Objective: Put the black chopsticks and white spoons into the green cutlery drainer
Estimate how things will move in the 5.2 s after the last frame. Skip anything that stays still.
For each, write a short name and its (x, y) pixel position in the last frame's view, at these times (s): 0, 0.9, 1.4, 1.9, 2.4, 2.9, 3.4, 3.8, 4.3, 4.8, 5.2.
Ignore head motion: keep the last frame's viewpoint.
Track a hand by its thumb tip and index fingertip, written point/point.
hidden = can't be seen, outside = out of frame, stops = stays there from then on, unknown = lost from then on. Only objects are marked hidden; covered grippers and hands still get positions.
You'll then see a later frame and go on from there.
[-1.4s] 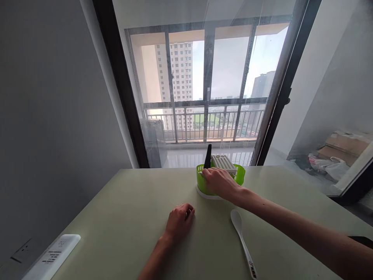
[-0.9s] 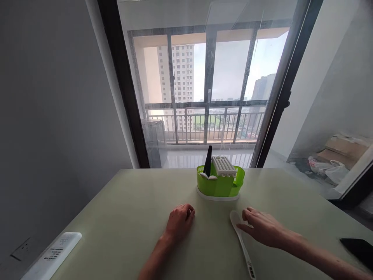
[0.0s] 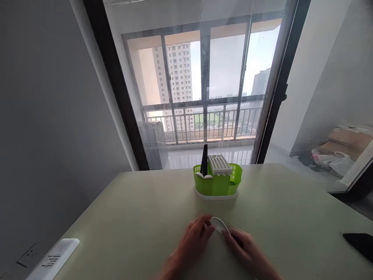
green cutlery drainer: (217, 180) (217, 180) (217, 180) (217, 180) (216, 178) (234, 174) (247, 172) stops
white spoon: (224, 232) (183, 161) (197, 171) (228, 162) stops
left hand: (211, 226)/(214, 221) (175, 159)/(175, 158) (191, 169)/(194, 168) (187, 191)/(184, 186) (184, 204)/(186, 204) (185, 206)/(188, 206) (185, 207)/(189, 207) (185, 208)/(189, 208) (186, 206)/(188, 207) (187, 204)/(188, 206) (188, 203)/(190, 208)
right hand: (223, 234)/(229, 249) (227, 226)/(221, 226) (226, 226)/(221, 226) (230, 223)/(225, 216) (225, 190)/(228, 180) (244, 185)/(248, 177) (258, 184)/(263, 175) (242, 197)/(241, 195) (218, 199)/(216, 200) stops

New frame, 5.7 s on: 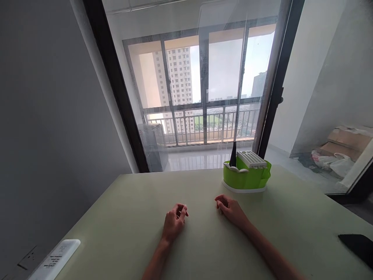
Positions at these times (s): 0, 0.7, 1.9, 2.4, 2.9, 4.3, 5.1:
green cutlery drainer: (247, 173) (247, 173) (247, 173) (246, 174) (242, 175) (197, 191) (197, 192)
left hand: (187, 206)/(188, 213) (187, 207)/(185, 216) (186, 206)/(186, 215) (188, 207)/(188, 214) (189, 207)/(189, 215) (171, 202)/(169, 204) (169, 203)/(166, 204)
right hand: (217, 201)/(215, 203) (217, 201)/(215, 203) (248, 190)/(250, 188) (254, 191)/(261, 179) (254, 192)/(257, 182) (214, 211)/(210, 200) (216, 207)/(214, 197)

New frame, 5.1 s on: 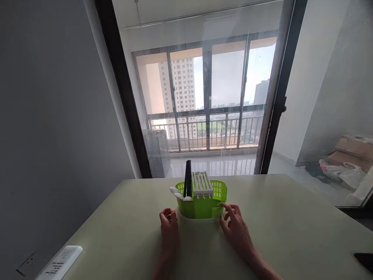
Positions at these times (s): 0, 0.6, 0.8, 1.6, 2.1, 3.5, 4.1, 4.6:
green cutlery drainer: (201, 199) (209, 199) stops
bunch of black chopsticks: (188, 180) (188, 180) (188, 180) (187, 176) (147, 200) (123, 253) stops
left hand: (173, 210)/(170, 211) (163, 197)/(162, 197) (172, 173)/(171, 173) (188, 159)/(186, 161) (140, 184)/(140, 183) (145, 211)/(134, 213) (140, 226)/(133, 217) (139, 225)/(138, 219)
right hand: (222, 216)/(219, 206) (221, 220)/(219, 218) (213, 229)/(214, 237) (212, 232)/(209, 235) stops

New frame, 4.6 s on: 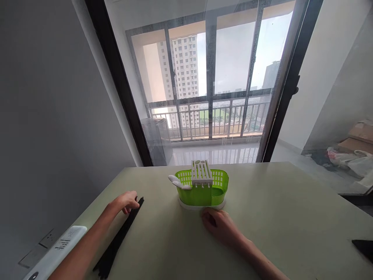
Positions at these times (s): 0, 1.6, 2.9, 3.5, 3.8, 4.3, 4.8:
bunch of white spoons: (180, 184) (183, 182) hidden (143, 228) (143, 232) stops
left hand: (137, 210)/(135, 205) (191, 184)/(186, 186) unknown

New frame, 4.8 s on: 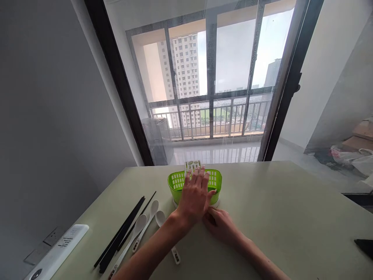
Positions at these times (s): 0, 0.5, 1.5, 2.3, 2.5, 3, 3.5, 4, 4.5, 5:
green cutlery drainer: (195, 189) (163, 174) (152, 176) stops
left hand: (214, 189)/(210, 173) (160, 167)/(162, 159) (203, 261)/(195, 229) (189, 255)/(187, 229) (189, 254)/(188, 229) (188, 253)/(187, 230) (189, 254)/(188, 231) (188, 254)/(189, 232) (192, 268)/(194, 244) (123, 247)/(123, 238)

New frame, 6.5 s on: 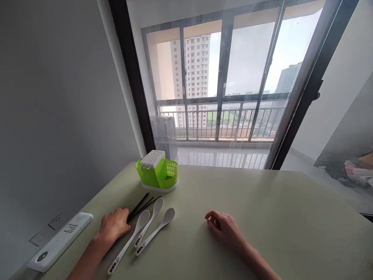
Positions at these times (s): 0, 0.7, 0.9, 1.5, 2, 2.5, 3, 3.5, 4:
bunch of black chopsticks: (128, 217) (135, 199) (137, 193) (197, 194) (204, 202) (205, 197) (206, 229) (203, 241) (202, 245)
right hand: (209, 220)/(206, 223) (209, 221)/(206, 223) (209, 221)/(206, 224) (208, 215)/(207, 219) (208, 214)/(210, 221) (213, 208)/(211, 211) (236, 198)/(237, 197) (233, 199)/(233, 198) (232, 200)/(231, 200)

